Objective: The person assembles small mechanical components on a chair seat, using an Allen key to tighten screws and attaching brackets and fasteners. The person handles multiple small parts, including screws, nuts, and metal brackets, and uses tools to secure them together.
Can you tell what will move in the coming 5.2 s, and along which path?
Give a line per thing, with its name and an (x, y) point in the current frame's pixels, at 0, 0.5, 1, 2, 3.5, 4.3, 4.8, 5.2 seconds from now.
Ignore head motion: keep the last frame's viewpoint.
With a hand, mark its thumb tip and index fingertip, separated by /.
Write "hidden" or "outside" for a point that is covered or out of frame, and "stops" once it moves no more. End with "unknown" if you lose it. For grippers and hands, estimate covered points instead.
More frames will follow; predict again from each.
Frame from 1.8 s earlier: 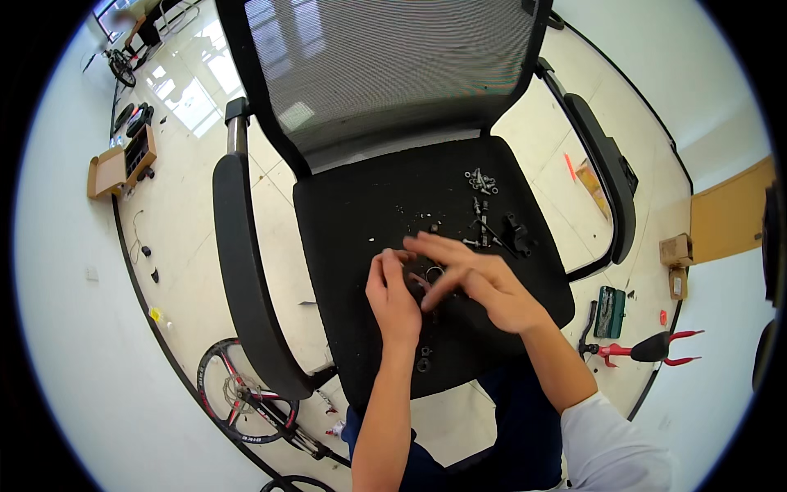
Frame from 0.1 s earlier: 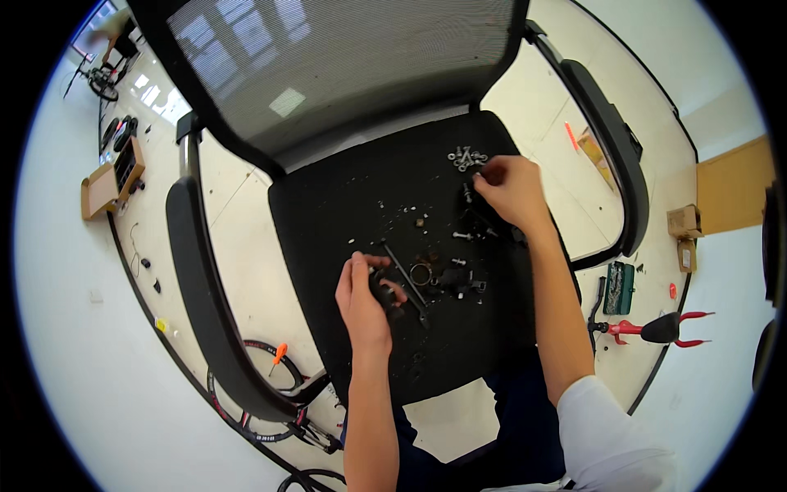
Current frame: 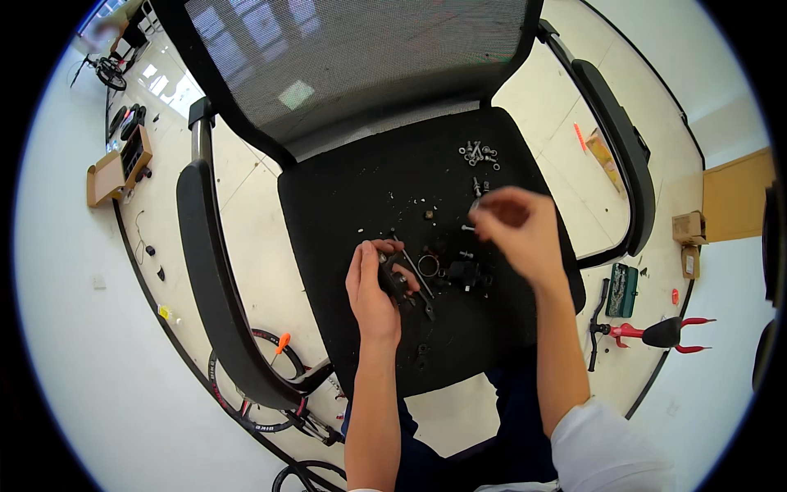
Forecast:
black brake caliper with silver bolts: (392, 278) (382, 278) (383, 281) (376, 279) (372, 280) (373, 273) (400, 272) (412, 285)
large black Allen key: (413, 267) (413, 267) (413, 267) (413, 267) (424, 290) (460, 306) (442, 339) (437, 266)
silver bolt: (475, 208) (423, 288) (409, 300) (399, 291) (393, 292) hidden hidden hidden
left hand: (363, 243)/(391, 250) (354, 262)/(376, 248) (356, 266)/(380, 252) (345, 264)/(368, 252) (341, 262)/(363, 253) (420, 266)/(376, 247) (428, 269)/(408, 252) (425, 287)/(424, 263)
right hand: (477, 213)/(481, 208) (427, 292)/(421, 275) (419, 302)/(413, 287) (422, 289)/(434, 283) (437, 298)/(446, 313) (450, 282)/(446, 306) (480, 361)/(469, 355) (455, 236)/(433, 224)

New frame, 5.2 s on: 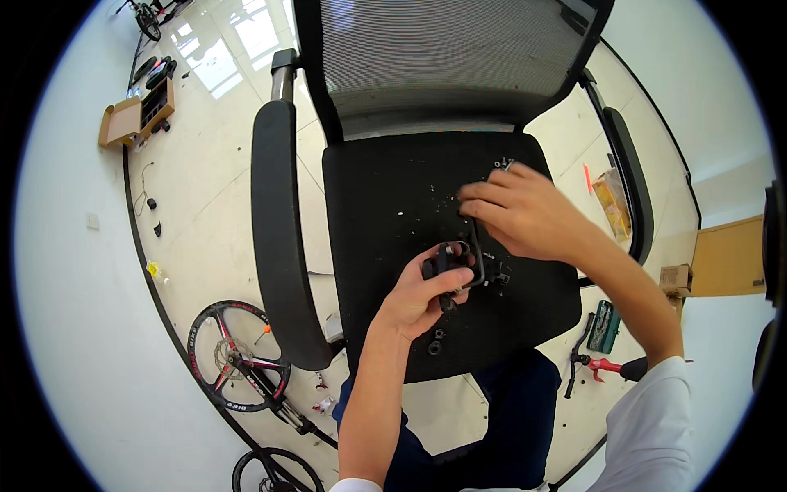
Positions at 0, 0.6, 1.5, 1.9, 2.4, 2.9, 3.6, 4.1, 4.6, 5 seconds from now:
black brake caliper with silver bolts: (445, 267) (457, 279) (450, 260) (452, 263) (453, 269) (443, 259) (447, 260) (449, 268) (424, 261) (430, 263)
large black Allen key: (477, 248) (479, 258) (495, 321) (497, 321) (500, 322) (502, 322) (501, 329) (486, 310) (488, 316) (470, 336)
left hand: (459, 269)/(457, 250) (484, 304)/(472, 265) (478, 274)/(459, 243) (478, 273)/(462, 245) (478, 273)/(464, 249) (470, 265)/(457, 242) (474, 265)/(461, 246) (465, 269)/(459, 253) (443, 248)/(439, 249) (449, 255)/(447, 257)
right hand: (489, 231)/(474, 216) (473, 259)/(482, 239) (527, 314)/(480, 308) (518, 311)/(474, 307) (502, 244)/(471, 236) (513, 292)/(479, 279) (515, 313)/(477, 296) (498, 282)/(481, 290) (484, 292)/(485, 324) (479, 353)/(479, 336)

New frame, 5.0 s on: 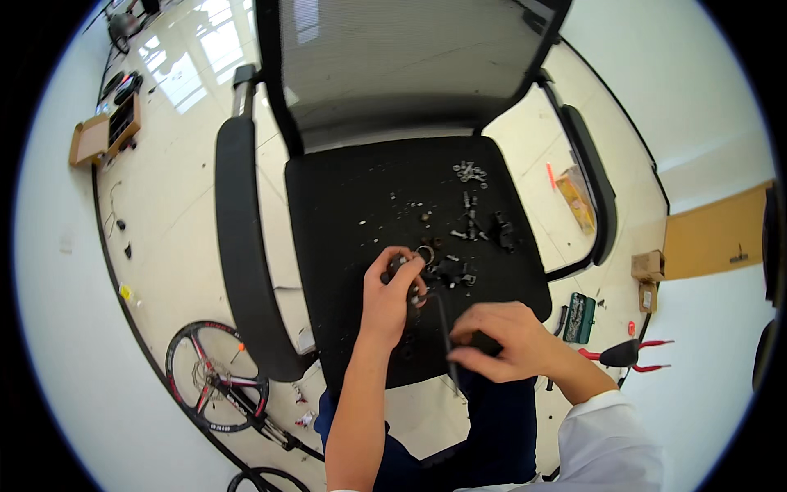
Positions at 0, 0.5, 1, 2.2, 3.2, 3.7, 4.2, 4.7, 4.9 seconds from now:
black brake caliper with silver bolts: (400, 269) (405, 270) (409, 271) (373, 263) (378, 263) (381, 257) (378, 261) (370, 264) (375, 259)
large black Allen key: (445, 337) (438, 284) (432, 243) (428, 286) hidden hidden hidden hidden hidden
left hand: (418, 261)/(416, 262) (404, 285)/(421, 272) (422, 265)/(419, 259) (388, 245)/(385, 247) (378, 274)/(369, 246) (368, 261)/(362, 246) (384, 279)/(385, 264) (370, 275)/(353, 267) (380, 277)/(357, 267)
right hand: (456, 353)/(455, 336) (404, 346)/(419, 327) (430, 221)/(429, 258) (433, 298)/(447, 323) (490, 223)/(489, 241) (477, 250)/(481, 255) (477, 254)/(479, 258) (464, 264)/(470, 265) (457, 280)/(467, 270)

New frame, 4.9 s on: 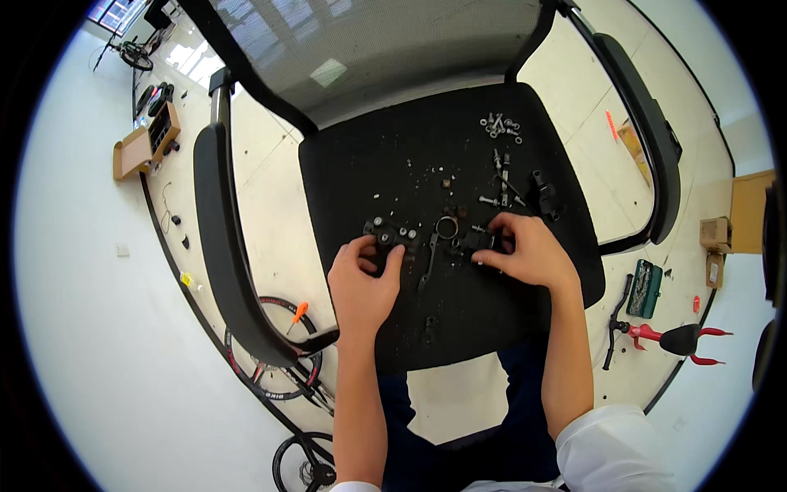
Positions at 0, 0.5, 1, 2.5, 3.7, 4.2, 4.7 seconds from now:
black brake caliper with silver bolts: (390, 236) (394, 232) (403, 239) (401, 235) (416, 244) (422, 249) (427, 250)
left hand: (395, 255)/(372, 245) (406, 248)/(381, 233) (423, 272)/(395, 223) (404, 265)/(397, 220) (397, 251)/(409, 218) (401, 260)/(416, 224) (406, 262)/(420, 226)
right hand: (483, 256)/(499, 243) (490, 247)/(499, 232) (487, 226)/(499, 218) (481, 244)/(502, 241) (479, 247)/(504, 248) (478, 230)/(481, 232) (459, 246)/(458, 244)

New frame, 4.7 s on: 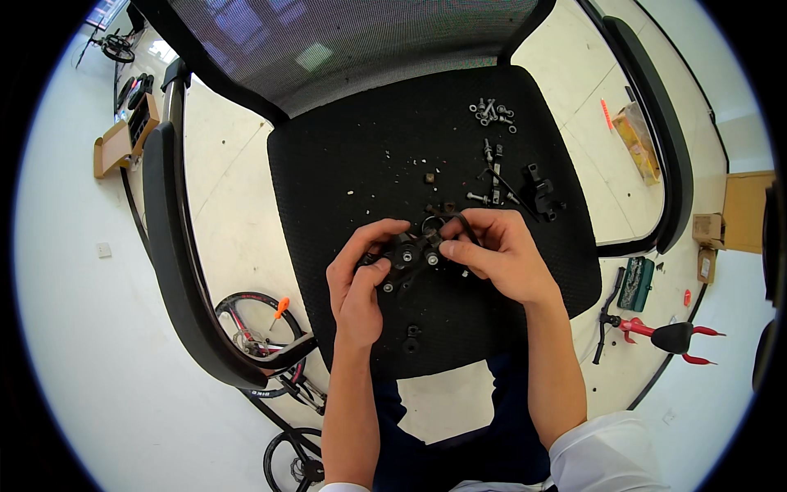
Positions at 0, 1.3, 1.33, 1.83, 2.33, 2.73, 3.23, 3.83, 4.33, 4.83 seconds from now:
black brake caliper with silver bolts: (407, 256) (394, 226) stops
large black Allen key: (466, 228) hidden hidden (526, 244) stops
black brake caliper body: hidden (485, 266) (486, 264) (469, 254) (472, 257) (464, 234) (462, 219) (463, 227) (468, 236) (466, 236)
silver bolt with washer: (477, 197) (477, 197) (477, 197) (477, 197) (477, 197) (483, 196) (494, 192) (514, 193) (532, 229) (532, 229)
thin Allen key: (509, 191) (509, 191) (509, 191) (509, 191) (509, 191) (509, 191) (509, 191) (509, 191) (509, 191) (499, 175)
left hand: (383, 269)/(400, 226) (487, 271)/(483, 246) (488, 271)/(483, 247) (472, 251)/(456, 236) (462, 263)/(453, 239) (446, 234)/(435, 216) (431, 222)/(428, 192) (436, 220)/(444, 220) (454, 246)/(451, 229) (443, 245)/(437, 228)
right hand: (445, 249)/(443, 246) (521, 225)/(528, 220) (526, 221)/(532, 215) (510, 376)/(503, 356) (465, 399)/(461, 383) (492, 212)/(494, 194) (490, 202)/(486, 189) (499, 201)/(497, 187) (520, 216)/(522, 204) (493, 197)/(499, 197)

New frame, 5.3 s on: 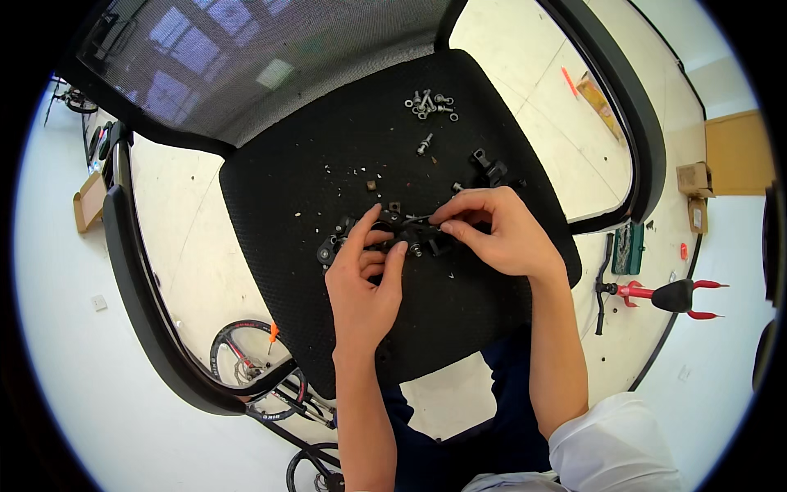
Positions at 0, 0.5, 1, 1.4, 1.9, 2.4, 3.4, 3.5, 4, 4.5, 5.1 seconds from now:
narrow black mounting bracket: (416, 225) (420, 228) (414, 231) (406, 236) (413, 234) (411, 241) (392, 255) (395, 257) (398, 269) (399, 269) (389, 245)
silver bolt with washer: (457, 187) (457, 187) (457, 187) (457, 187) (457, 187) (460, 188) (442, 187) (440, 187) (398, 245) (402, 245) (402, 236)
left hand: (399, 248)/(378, 213) (390, 237)/(389, 238) (390, 242)/(394, 233) (392, 249)/(393, 234) (390, 245)/(392, 232) (389, 253)/(393, 241) (350, 234)/(350, 222) (356, 236)/(355, 223) (379, 239)/(378, 222) (395, 253)/(383, 224) (392, 246)/(378, 221)
right hand: (450, 226)/(439, 220) (449, 219)/(436, 218) (450, 221)/(438, 217) (445, 232)/(435, 222) (456, 228)/(440, 220) (474, 195)/(473, 187) (454, 197)/(454, 186) (445, 197)/(444, 189) (417, 248)/(408, 237) (421, 248)/(414, 236) (413, 234)/(406, 231)

